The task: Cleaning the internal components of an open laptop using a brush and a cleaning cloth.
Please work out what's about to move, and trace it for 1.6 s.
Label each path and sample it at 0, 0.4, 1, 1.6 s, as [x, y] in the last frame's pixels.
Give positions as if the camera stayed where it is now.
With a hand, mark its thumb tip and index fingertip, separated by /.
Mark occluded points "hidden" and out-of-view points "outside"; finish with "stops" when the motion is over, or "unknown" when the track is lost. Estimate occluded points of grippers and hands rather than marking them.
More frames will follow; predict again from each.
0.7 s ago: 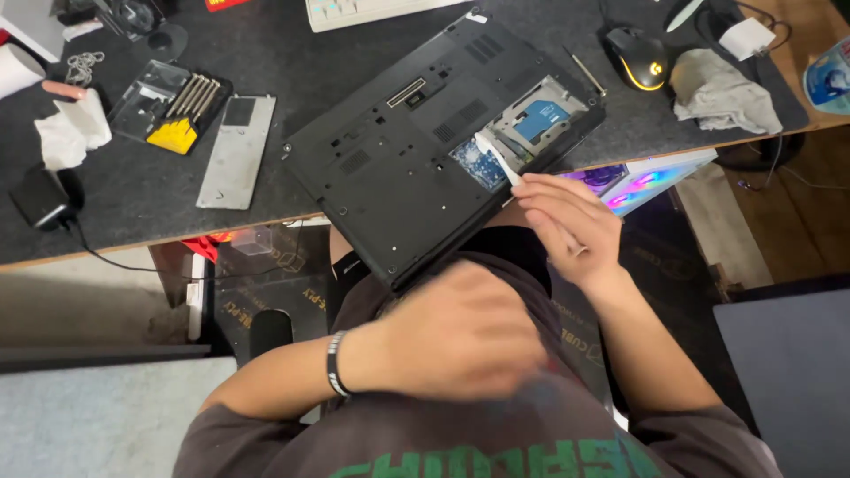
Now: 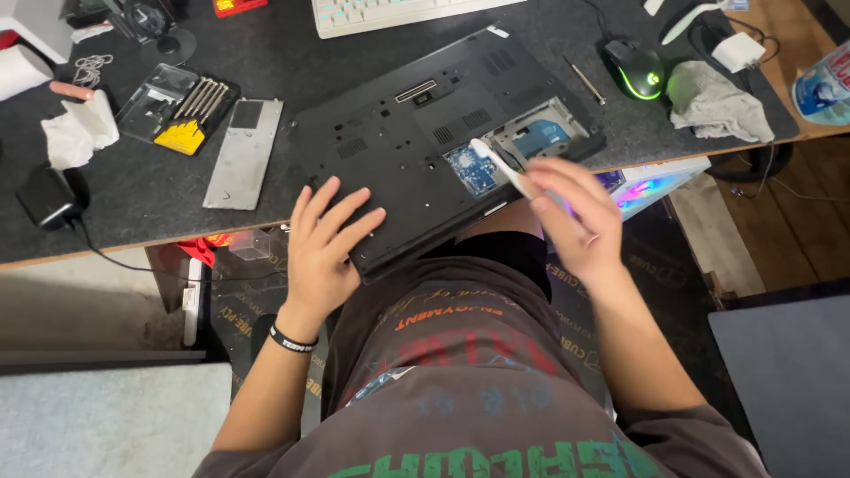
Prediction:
black laptop: [445, 146] [434, 137] stops
white toothbrush: [515, 177] [506, 175] [489, 206] [479, 217]
left hand: [378, 231]/[384, 211] [364, 224]/[343, 185] [383, 247]/[337, 185] [384, 243]/[338, 185]
right hand: [531, 196]/[529, 177] [535, 184]/[525, 179] [527, 218]/[511, 210] [497, 240]/[489, 236]

